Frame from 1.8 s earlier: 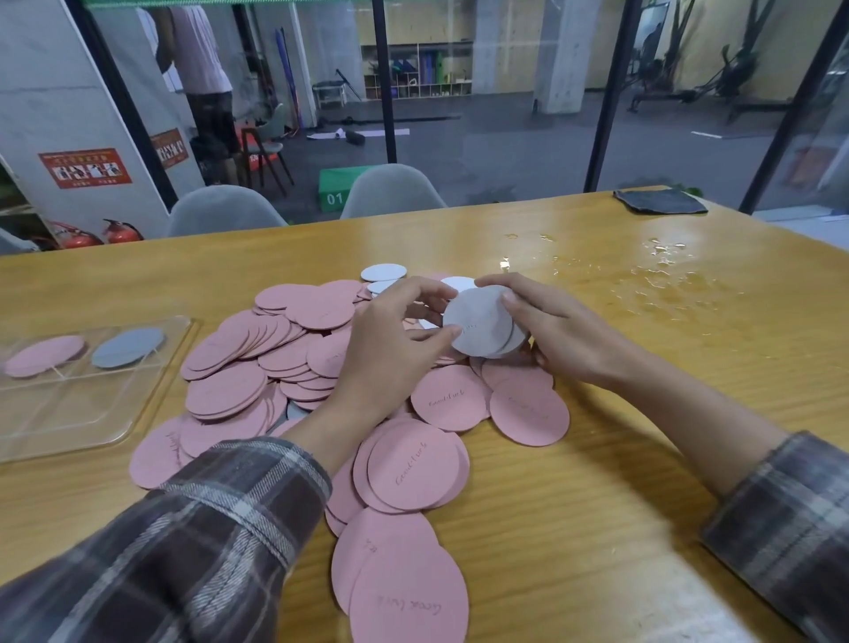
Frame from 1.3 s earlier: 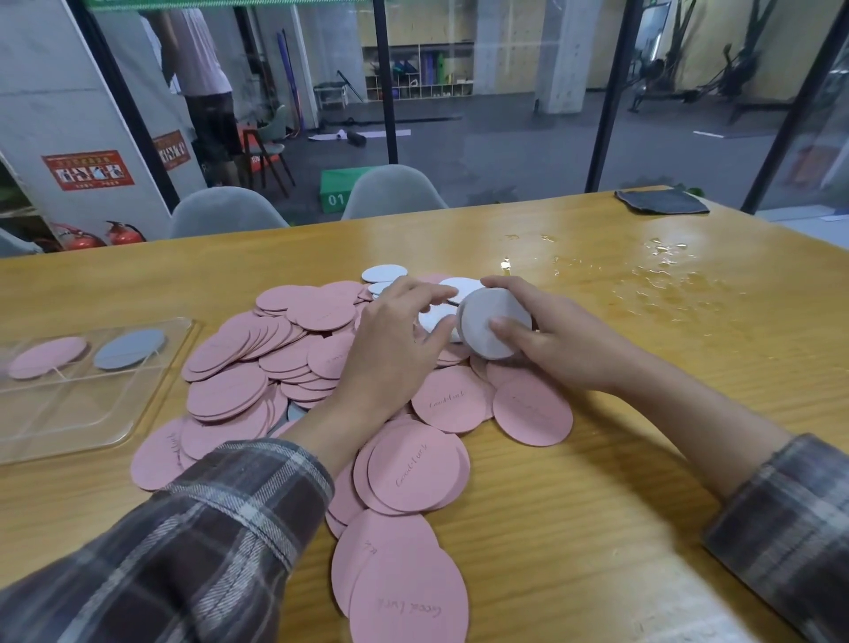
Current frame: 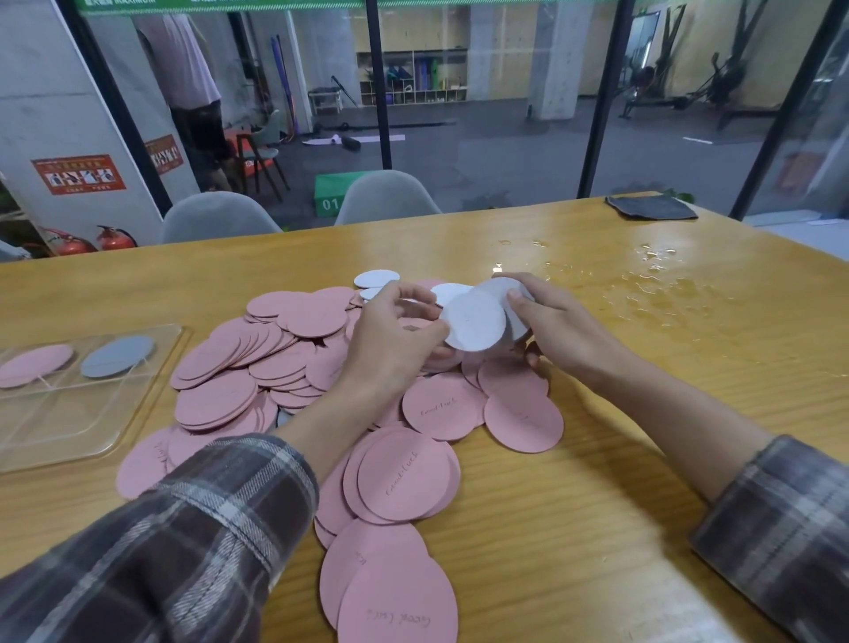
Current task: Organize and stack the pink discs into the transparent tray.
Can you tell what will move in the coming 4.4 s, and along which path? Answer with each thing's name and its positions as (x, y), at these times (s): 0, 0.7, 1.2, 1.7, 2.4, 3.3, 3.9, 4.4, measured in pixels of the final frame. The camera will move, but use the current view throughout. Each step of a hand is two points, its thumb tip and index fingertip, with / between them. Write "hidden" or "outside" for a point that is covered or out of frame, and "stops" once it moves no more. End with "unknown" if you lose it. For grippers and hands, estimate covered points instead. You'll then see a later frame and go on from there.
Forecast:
stack of white discs: (503, 312) (499, 317) (492, 318) (518, 303) (523, 300) stops
white paper disc: (472, 321) (487, 321) (490, 315) hidden hidden hidden hidden hidden
white paper disc: hidden hidden hidden hidden (474, 304) (474, 304) (467, 308) (457, 298)
left hand: (440, 326)/(434, 302) (451, 328)/(449, 328) (462, 328)/(455, 331) (443, 303)/(443, 289) (437, 313)/(452, 278) (473, 290)/(476, 279) (467, 318)/(463, 313) (431, 308)/(446, 285)
right hand: (512, 286)/(486, 285) (513, 285)/(480, 284) (492, 303)/(481, 284) (521, 288)/(520, 264) (530, 284)/(526, 264) stops

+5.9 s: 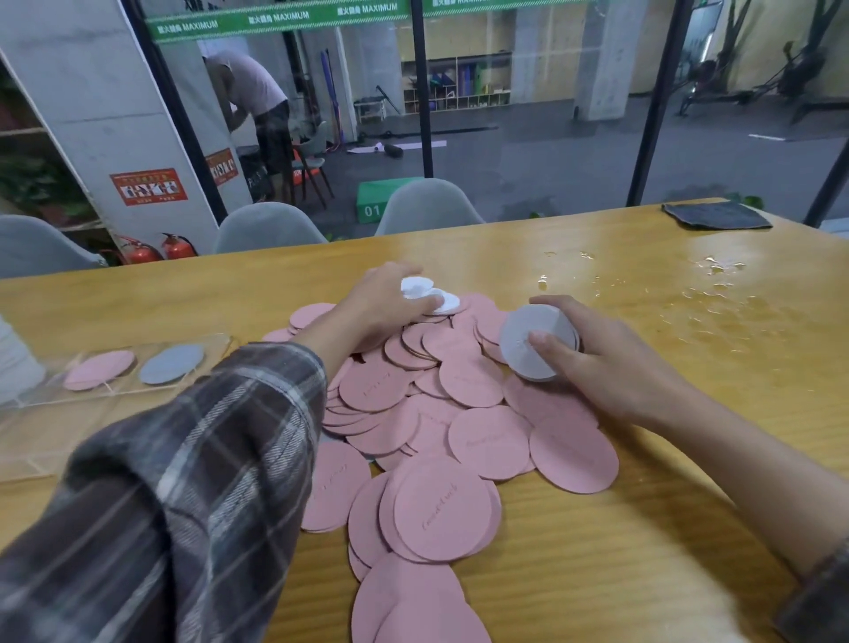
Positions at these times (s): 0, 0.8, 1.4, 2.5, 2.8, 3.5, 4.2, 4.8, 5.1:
stack of white discs: (539, 342) (536, 342) (539, 342) (498, 333) (496, 341) (472, 362) (481, 355) (468, 371) (461, 372)
white paper disc: (414, 285) (443, 296) hidden (424, 373) (435, 369) (470, 362) hidden hidden hidden
white paper disc: hidden hidden hidden (425, 402) (404, 411) (404, 411) (395, 395) (438, 381) (450, 378)
left hand: (443, 298)/(422, 270) (443, 300)/(444, 291) (443, 297)/(422, 309) (422, 391)/(421, 340) (425, 373)/(412, 343) (409, 359)/(412, 346) (386, 374)/(391, 351) (426, 361)/(419, 348) (405, 355)/(403, 357)
right hand: (534, 329)/(529, 300) (534, 331)/(528, 302) (539, 328)/(531, 301) (495, 326)/(487, 301) (493, 326)/(474, 311) (466, 350)/(451, 322) (485, 334)/(460, 321) (475, 330)/(442, 340) (462, 354)/(444, 332)

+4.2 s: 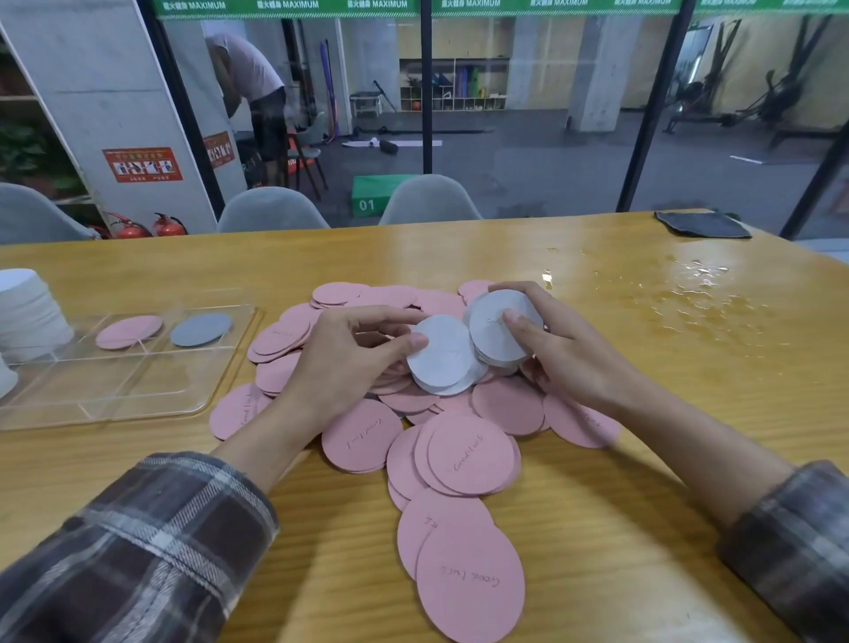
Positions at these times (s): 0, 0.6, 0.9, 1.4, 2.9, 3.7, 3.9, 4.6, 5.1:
stack of white discs: (504, 327) (493, 340) (486, 341) (507, 324) (493, 333) (518, 317) (518, 316) (488, 338) (467, 317)
white paper disc: (439, 350) (477, 339) (487, 339) hidden hidden hidden hidden hidden hidden
white paper disc: hidden hidden hidden hidden (466, 372) (456, 340) (452, 328) (487, 334) hidden
left hand: (420, 340)/(425, 319) (457, 329)/(450, 317) (437, 323)/(434, 325) (421, 350)/(420, 346) (467, 343)/(458, 325) (427, 335)/(427, 329) (422, 324)/(422, 321) (462, 334)/(451, 330) (452, 339)/(439, 275)
right hand: (509, 308)/(486, 296) (502, 302)/(470, 312) (489, 324)/(471, 306) (510, 307)/(504, 278) (493, 314)/(483, 293) (522, 300)/(512, 279) (524, 297)/(510, 282) (488, 318)/(474, 298) (473, 327)/(469, 285)

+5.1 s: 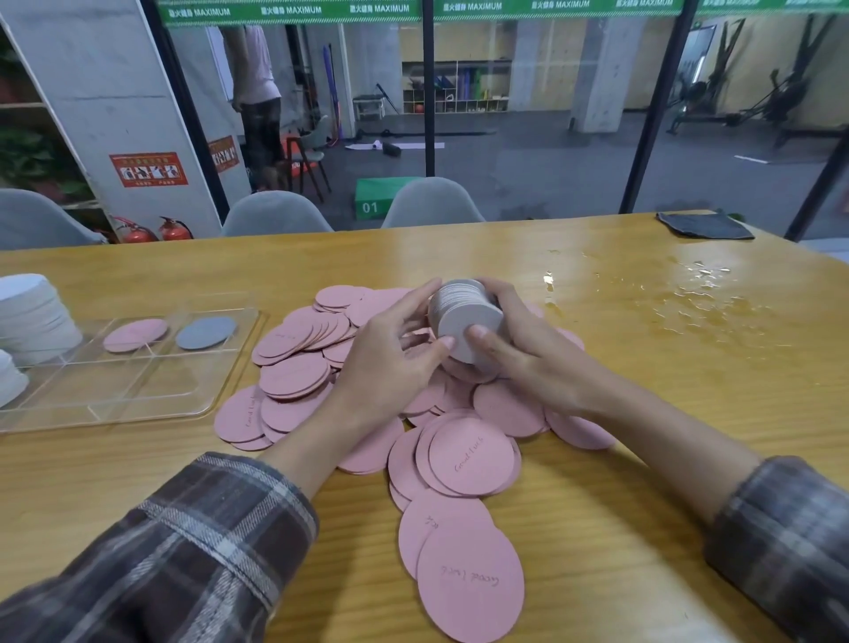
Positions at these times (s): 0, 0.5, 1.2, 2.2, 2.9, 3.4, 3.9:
stack of white discs: (467, 320) (467, 333) (454, 331) (54, 325) outside stops
left hand: (452, 341)/(439, 278) (449, 345)/(437, 295) (426, 340)/(434, 303) (1, 326)/(22, 318) outside outside outside
right hand: (473, 330)/(469, 288) (468, 343)/(477, 287) (471, 334)/(457, 311) (69, 308)/(101, 323) outside/(10, 362) outside outside/(25, 327)

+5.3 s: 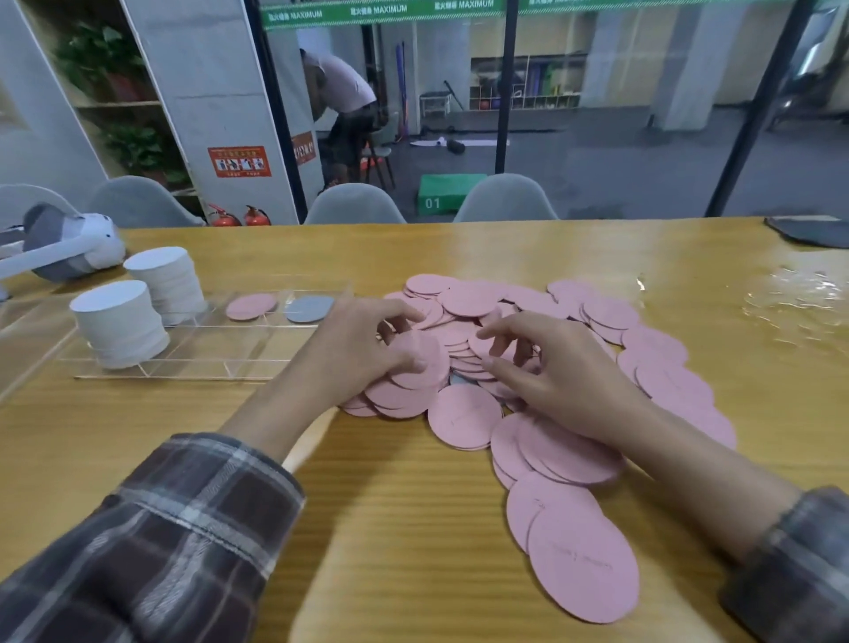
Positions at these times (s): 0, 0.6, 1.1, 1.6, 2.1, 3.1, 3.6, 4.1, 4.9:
stack of pink discs: (417, 359) (479, 351) (484, 347) (468, 356) (476, 353) (475, 354) (480, 352) (479, 357) (474, 357)
pink paper disc: hidden (404, 357) (408, 352) (461, 355) hidden hidden hidden hidden hidden
pink paper disc: hidden hidden hidden hidden (405, 394) (403, 391) (406, 381) (435, 361) (473, 357)
left hand: (427, 369)/(419, 325) (421, 322)/(423, 318) (405, 340)/(409, 319) (451, 346)/(444, 328) (410, 382)/(402, 360) (424, 382)/(405, 366) (397, 380)/(410, 344) (427, 344)/(428, 322) (416, 389)/(407, 366)
right hand: (488, 357)/(482, 338) (485, 339)/(491, 348) (501, 334)/(495, 339) (477, 339)/(472, 355) (492, 342)/(486, 346) (493, 342)/(481, 346) (499, 336)/(484, 341) (498, 332)/(474, 345) (493, 336)/(479, 351)

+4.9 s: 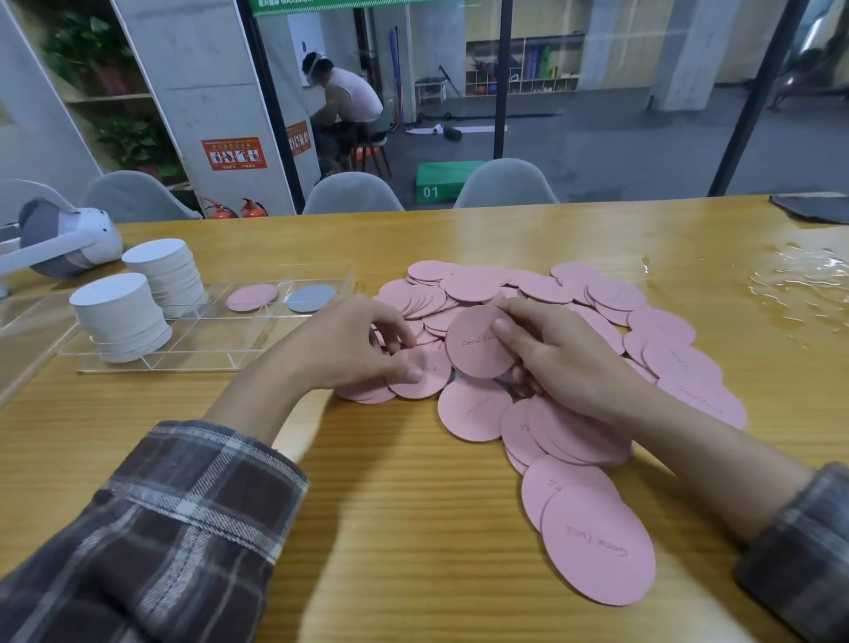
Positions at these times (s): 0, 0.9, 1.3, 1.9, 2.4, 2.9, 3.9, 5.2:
stack of pink discs: (482, 342) (490, 337) (485, 338) (502, 328) (492, 344) (490, 336) (482, 345) (570, 332)
pink paper disc: (419, 371) (460, 341) (477, 341) hidden hidden hidden hidden hidden
pink paper disc: (475, 408) (475, 408) (475, 408) (475, 406) (473, 347) (491, 335) hidden hidden
pink paper disc: hidden hidden hidden hidden (478, 397) (478, 397) (480, 346) hidden
pink paper disc: (586, 428) (586, 428) (586, 428) (586, 428) (586, 428) (586, 428) (586, 428) (566, 419)
left hand: (423, 375)/(413, 353) (442, 322)/(441, 313) (463, 328)/(448, 319) (472, 413)/(457, 380) (457, 338)/(453, 318) (464, 327)/(440, 324) (468, 332)/(462, 315) (558, 406)/(548, 386)
right hand: (500, 320)/(486, 336) (510, 310)/(491, 334) (494, 306)/(478, 337) (522, 305)/(505, 315) (508, 317)/(490, 342) (506, 319)/(494, 332) (492, 322)/(481, 338) (586, 318)/(578, 329)

